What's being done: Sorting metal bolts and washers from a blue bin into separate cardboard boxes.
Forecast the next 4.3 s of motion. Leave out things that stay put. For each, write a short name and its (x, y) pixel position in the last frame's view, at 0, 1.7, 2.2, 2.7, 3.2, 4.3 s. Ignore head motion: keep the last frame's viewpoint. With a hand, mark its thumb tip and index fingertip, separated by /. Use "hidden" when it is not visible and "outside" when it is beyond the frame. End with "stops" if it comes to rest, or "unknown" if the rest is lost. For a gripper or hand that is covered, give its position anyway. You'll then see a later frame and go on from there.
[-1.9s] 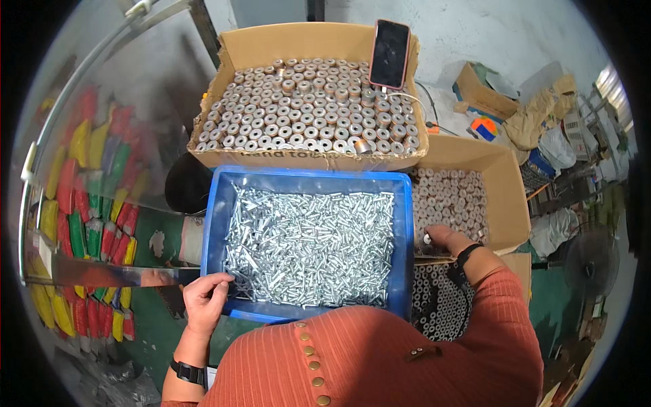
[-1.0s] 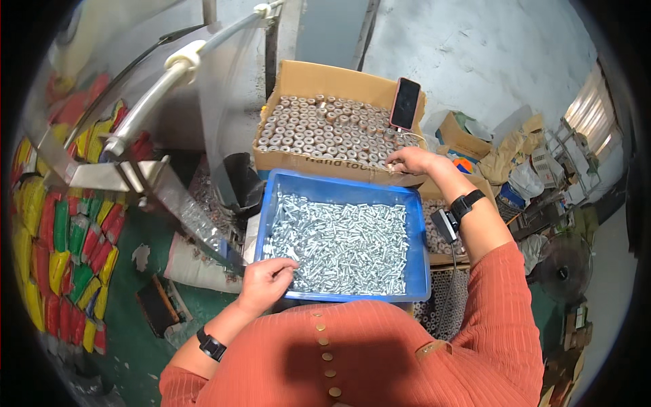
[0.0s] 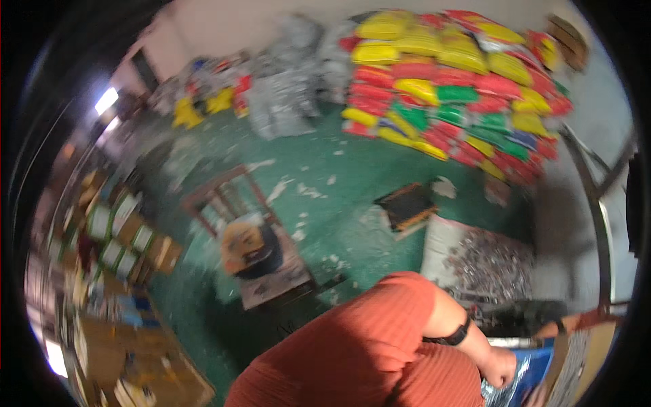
handful of metal ring spacers: hidden outside (506, 379) (535, 370) hidden hidden
left hand: (496, 385)/(498, 386) (495, 374)/(495, 379) (492, 380)/(491, 385) (493, 381)/(492, 387) (493, 374)/(492, 378) (501, 354)/(502, 357)
right hand: (547, 359)/(550, 350) outside (501, 384)/(503, 383) (541, 362)/(536, 364) outside outside

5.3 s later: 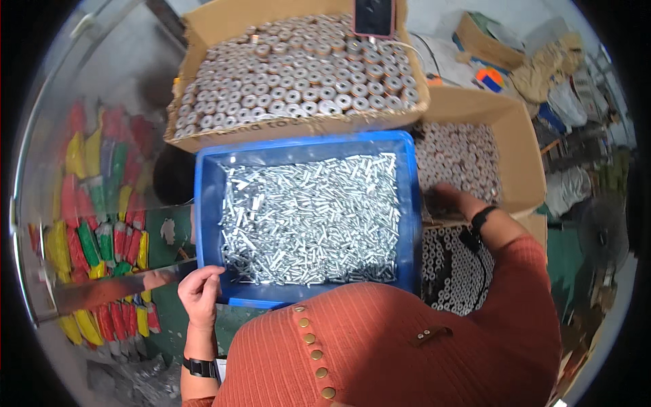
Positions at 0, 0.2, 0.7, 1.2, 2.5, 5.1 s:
handful of metal ring spacers: (431, 198) (454, 191) (351, 92) (228, 146) (342, 206) hidden
left hand: (214, 273)/(219, 271) (219, 271)/(224, 269) (231, 270)/(237, 265) (236, 275)/(242, 269) (224, 260)/(229, 253) (214, 260)/(219, 255)
right hand: (433, 205)/(433, 203) (444, 199)/(442, 189) (347, 94)/(369, 82) (215, 140)/(238, 154) (339, 209)/(342, 204) (434, 288)/(435, 285)

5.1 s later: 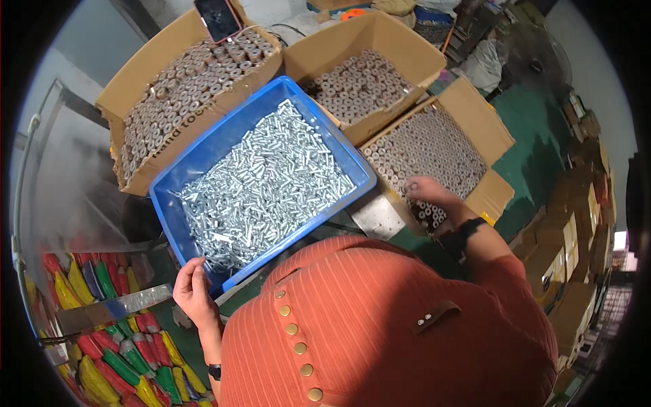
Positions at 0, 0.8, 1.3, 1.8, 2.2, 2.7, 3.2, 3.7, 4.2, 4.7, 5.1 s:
handful of metal ring spacers: (412, 187) (352, 131) (357, 131) (359, 126) (347, 48) (265, 51) (197, 106) (216, 158) (304, 167) (291, 163) (275, 163)
left hand: (197, 266)/(200, 260) (198, 281)/(200, 275) (203, 271)/(205, 265) (207, 266)/(210, 259) (210, 263)/(214, 257) (216, 262)/(219, 255) (217, 264)/(220, 255) (215, 257)/(217, 250) (203, 256)/(207, 249) stops
right hand: (409, 193)/(408, 191) (357, 124)/(353, 128) (358, 137)/(352, 135) (363, 131)/(359, 131) (334, 39)/(328, 45) (267, 52)/(273, 44) (191, 112)/(206, 108) (217, 166)/(212, 158) (317, 175)/(305, 165) (291, 166)/(296, 160) (259, 160)/(266, 166)

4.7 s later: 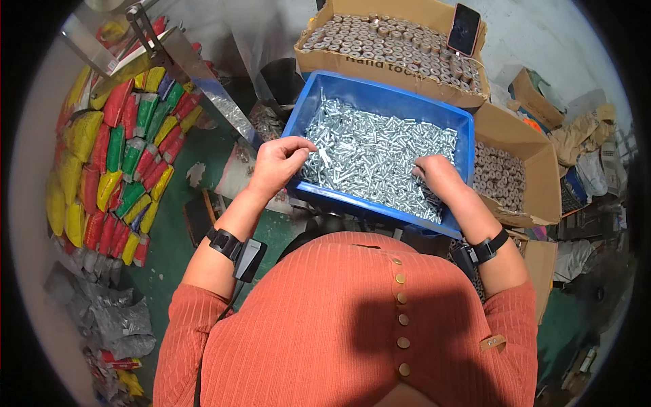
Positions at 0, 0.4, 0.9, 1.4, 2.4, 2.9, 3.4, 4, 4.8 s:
handful of metal ring spacers: (417, 170) (413, 157) (370, 143) (313, 85) hidden hidden hidden hidden hidden
handful of metal ring spacers: hidden hidden hidden hidden (466, 275) (494, 186) (456, 197) (465, 194) (488, 74)
left hand: (306, 151)/(312, 150) (310, 153)/(317, 152) (313, 162)/(320, 162) (315, 165)/(322, 166) (291, 149)/(298, 148) (287, 155)/(293, 153) (284, 159)/(290, 157) (295, 163)/(302, 160) (306, 164)/(313, 162)
right hand: (415, 172)/(421, 172) (406, 144)/(405, 152) (375, 146)/(375, 144) (312, 77)/(317, 73) (461, 275)/(464, 274) (492, 189)/(488, 183) (459, 205)/(451, 193) (462, 195)/(461, 199) (485, 51)/(476, 61)

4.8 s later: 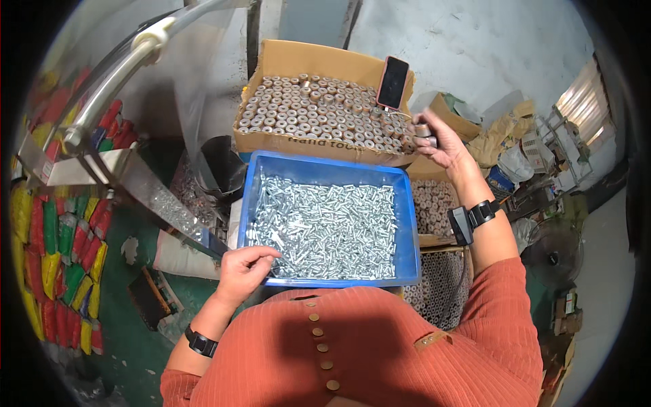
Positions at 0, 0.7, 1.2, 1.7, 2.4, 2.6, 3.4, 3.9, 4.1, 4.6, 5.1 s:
handful of metal ring spacers: (425, 135) (415, 135) (410, 135) (298, 152) (367, 237) (363, 237) (361, 230) (321, 220) (305, 220) (317, 214) (332, 207)
left hand: (270, 258)/(277, 254) (280, 255)/(289, 251) (281, 259)/(288, 253) (283, 254)/(291, 250) (274, 247)/(279, 242) (269, 246)/(273, 242) (268, 245)/(274, 242) (278, 253)/(285, 251) (276, 255)/(284, 251) (282, 256)/(290, 254) (284, 255)/(292, 251)
right hand: (423, 113)/(415, 124) (418, 136)/(417, 132) (413, 142)/(417, 138) (293, 139)/(303, 149) (372, 247)/(356, 225) (368, 252)/(360, 234) (362, 233)/(361, 230) (317, 223)/(321, 220) (311, 223)/(314, 221) (320, 221)/(314, 214) (313, 188)/(317, 197)

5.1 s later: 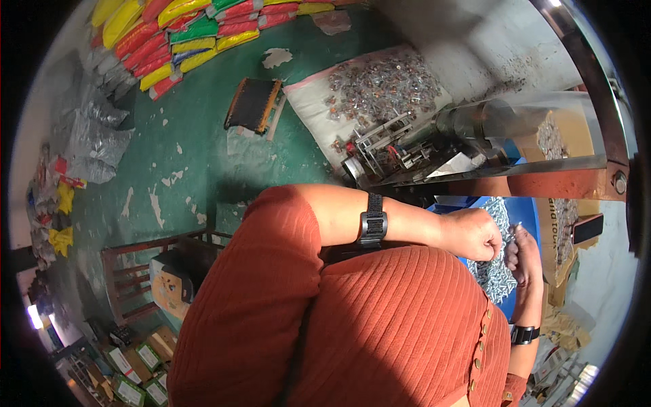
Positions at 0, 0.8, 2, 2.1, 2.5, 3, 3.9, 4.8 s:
handful of metal ring spacers: hidden hidden (493, 355) (506, 315) (476, 300) (501, 281) (551, 228) (565, 225)
left hand: (490, 252)/(493, 256) (474, 242)/(479, 242) (463, 215)/(466, 218) (464, 217)/(466, 219) (463, 219)/(464, 219) (464, 226)/(467, 227) (472, 239)/(474, 238) (473, 248)/(475, 246)
right hand: (519, 225)/(512, 232) (533, 302)/(529, 291) (500, 345)/(499, 341) (507, 316)/(507, 312) (476, 301)/(474, 294) (470, 290)/(469, 280) (551, 225)/(553, 227) (566, 224)/(561, 232)

